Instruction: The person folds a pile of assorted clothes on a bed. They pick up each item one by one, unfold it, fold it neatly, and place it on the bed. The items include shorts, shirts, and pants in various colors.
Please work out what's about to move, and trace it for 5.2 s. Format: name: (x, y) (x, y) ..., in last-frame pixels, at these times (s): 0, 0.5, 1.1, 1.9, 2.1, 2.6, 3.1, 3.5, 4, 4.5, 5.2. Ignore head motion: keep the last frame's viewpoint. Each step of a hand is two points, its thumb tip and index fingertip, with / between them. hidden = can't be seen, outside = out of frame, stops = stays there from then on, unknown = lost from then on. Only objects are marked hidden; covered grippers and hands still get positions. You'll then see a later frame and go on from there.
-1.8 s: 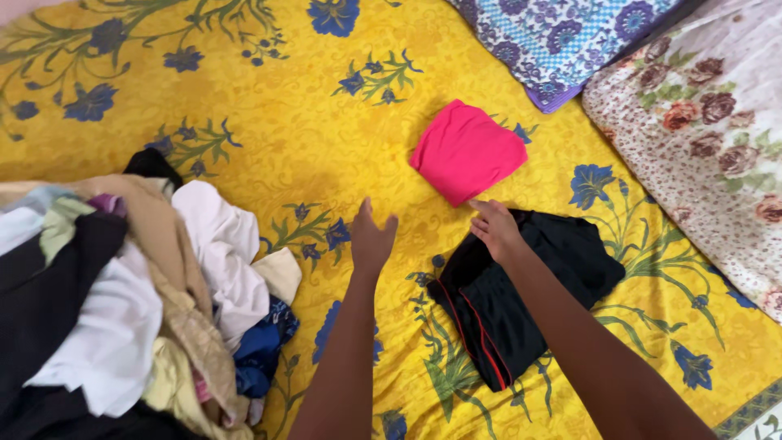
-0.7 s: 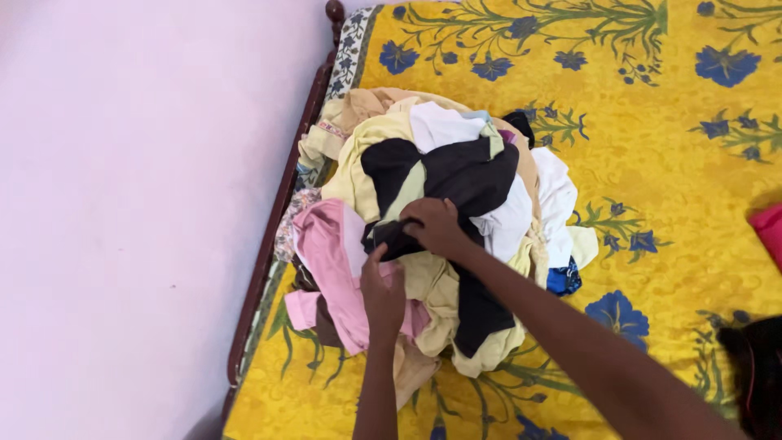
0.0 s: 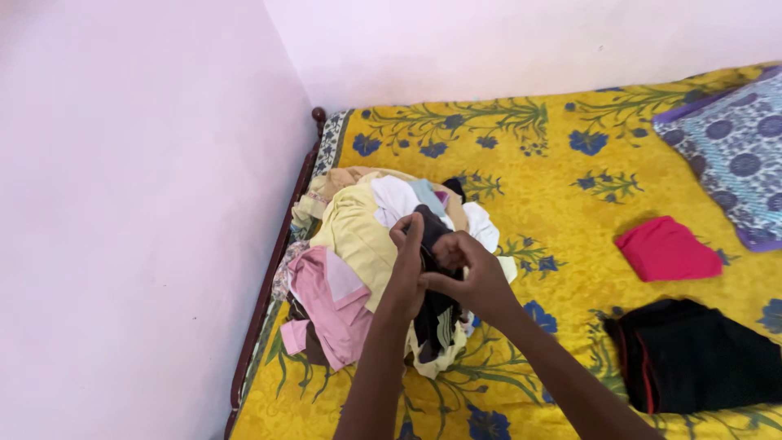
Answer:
black shorts with light green panels: (436, 281) (478, 335) (483, 325) (573, 323) (603, 318) (501, 308) (510, 266) (457, 267) (526, 253) (558, 258) (525, 315)
left hand: (415, 218)/(415, 214) (459, 287)/(450, 279) (481, 260)/(496, 266) (563, 334)/(551, 304) (601, 361)/(603, 333) (473, 238)/(461, 245) (435, 301)/(442, 296) (352, 234)/(357, 235) (570, 268)/(599, 266) (602, 352)/(580, 330) (484, 251)/(516, 265)
right hand: (429, 272)/(445, 247) (521, 293)/(518, 275) (512, 374)/(509, 372) (525, 235)/(517, 227) (520, 207)/(511, 197) (497, 279)/(479, 265) (550, 295)/(526, 283) (635, 221)/(630, 214) (478, 285)/(466, 299) (518, 186)/(518, 181) (503, 330)/(488, 311)

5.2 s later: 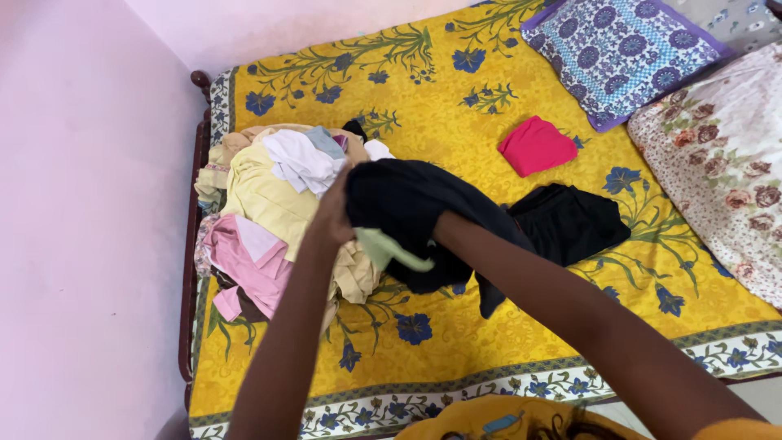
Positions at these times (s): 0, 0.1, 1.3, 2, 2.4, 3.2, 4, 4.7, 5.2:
black shorts with light green panels: (415, 214) (418, 231) (355, 246) (354, 195) (353, 214) (368, 226) (320, 176) (408, 244) (419, 247)
left hand: (354, 164)/(383, 170) (357, 182)/(381, 198) (332, 197)/(310, 190) (260, 203)/(242, 198) (255, 190)/(240, 153) (307, 197)/(291, 190) (302, 225)/(341, 215) (358, 212)/(401, 196) (358, 208)/(398, 194)
right hand: (379, 221)/(369, 212) (381, 231)/(367, 220) (422, 269)/(416, 246) (410, 115)/(406, 114) (404, 138)/(381, 108) (416, 197)/(353, 170) (346, 169)/(285, 143) (453, 254)/(408, 267) (436, 189)/(420, 200)

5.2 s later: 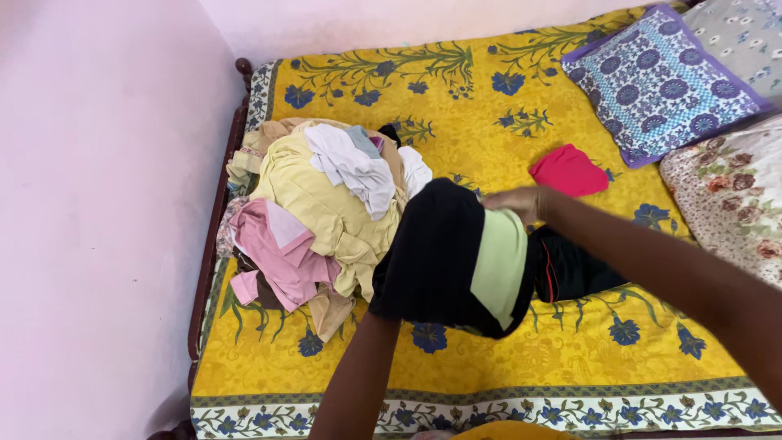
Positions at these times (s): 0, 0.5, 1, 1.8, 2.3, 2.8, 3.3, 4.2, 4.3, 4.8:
black shorts with light green panels: (455, 259) (483, 102) (473, 103) (467, 116) (464, 109) (466, 102) (461, 114) (490, 108) stops
left hand: (401, 210)/(441, 202) (431, 206)/(429, 208) (458, 194)/(450, 175) (468, 217)/(468, 211) (478, 182)/(470, 177) (473, 214)/(471, 203) (464, 219)/(458, 210) (465, 215)/(458, 204) (466, 215)/(459, 204) (430, 229)/(428, 225)
right hand: (481, 203)/(459, 211) (509, 189)/(505, 184) (505, 193)/(510, 184) (461, 182)/(475, 167) (472, 174)/(474, 164) (452, 186)/(452, 173) (471, 183)/(478, 190) (449, 192)/(471, 173) (449, 202)/(468, 182) (379, 172)/(389, 159)

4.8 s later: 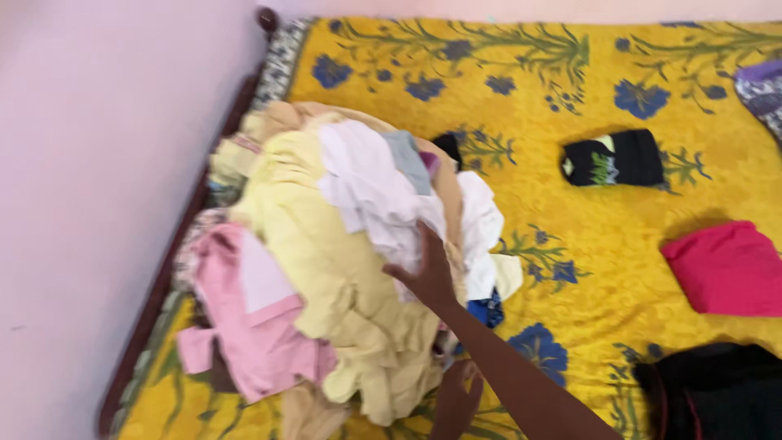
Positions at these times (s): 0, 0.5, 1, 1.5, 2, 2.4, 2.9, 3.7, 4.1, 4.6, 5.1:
white panda T-shirt: (379, 196) (480, 289) (503, 365) outside outside outside outside (508, 428) outside outside outside
left hand: (479, 373)/(476, 361) (429, 386)/(346, 305) outside/(366, 376) outside/(244, 389) outside unknown
right hand: (413, 255)/(433, 234) (508, 215)/(494, 178) (686, 272)/(694, 206) outside unknown

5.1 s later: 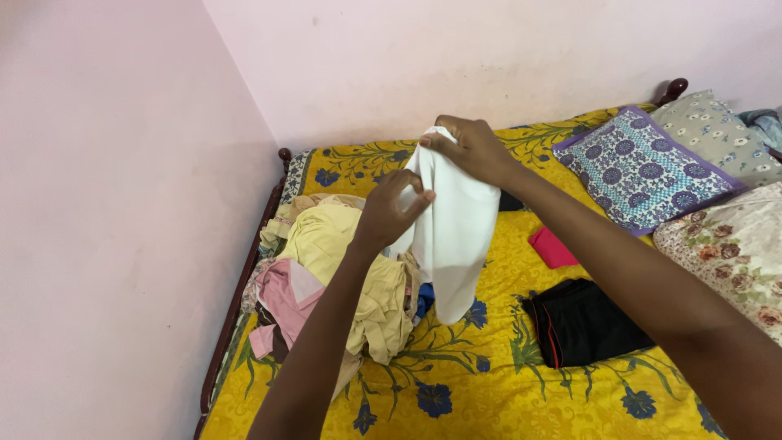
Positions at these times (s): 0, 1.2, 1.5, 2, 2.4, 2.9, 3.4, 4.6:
white panda T-shirt: (450, 226) (471, 212) (470, 282) (467, 339) (459, 317) (453, 303) (457, 326) (484, 299)
left hand: (430, 194)/(417, 188) (410, 204)/(412, 192) (413, 314)/(421, 311) (421, 388)/(427, 388) (477, 336)/(475, 332) (446, 330)/(437, 333) (442, 356)/(445, 367) (478, 287)/(479, 292)
right hand: (424, 142)/(434, 147) (527, 194)/(521, 174) (523, 325)/(508, 310) (519, 426)/(502, 411) (509, 402)/(502, 387) (480, 299)/(485, 295) (494, 353)/(493, 361) (499, 285)/(498, 287)

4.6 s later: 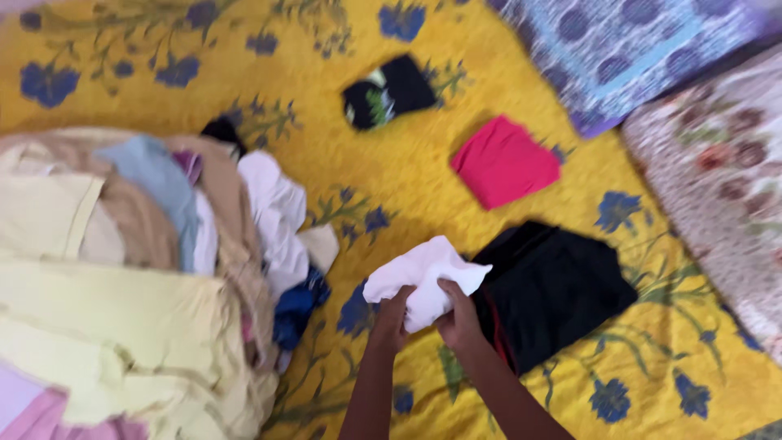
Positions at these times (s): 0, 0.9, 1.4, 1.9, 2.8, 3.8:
white panda T-shirt: (422, 281) (500, 187) (493, 174) (505, 132) (503, 147) (503, 147)
pale yellow garment: (116, 330) (116, 330) (116, 330) (116, 330) (116, 330) (172, 328)
left hand: (412, 282)/(415, 281) (425, 279)/(395, 259) (407, 309)/(384, 258) (405, 312)/(385, 261) (286, 299)/(237, 266) outside
right hand: (445, 279)/(441, 273) (514, 217)/(510, 215) (495, 185)/(510, 182) (506, 150)/(516, 141) (331, 258)/(343, 218) (281, 381)/(288, 334)

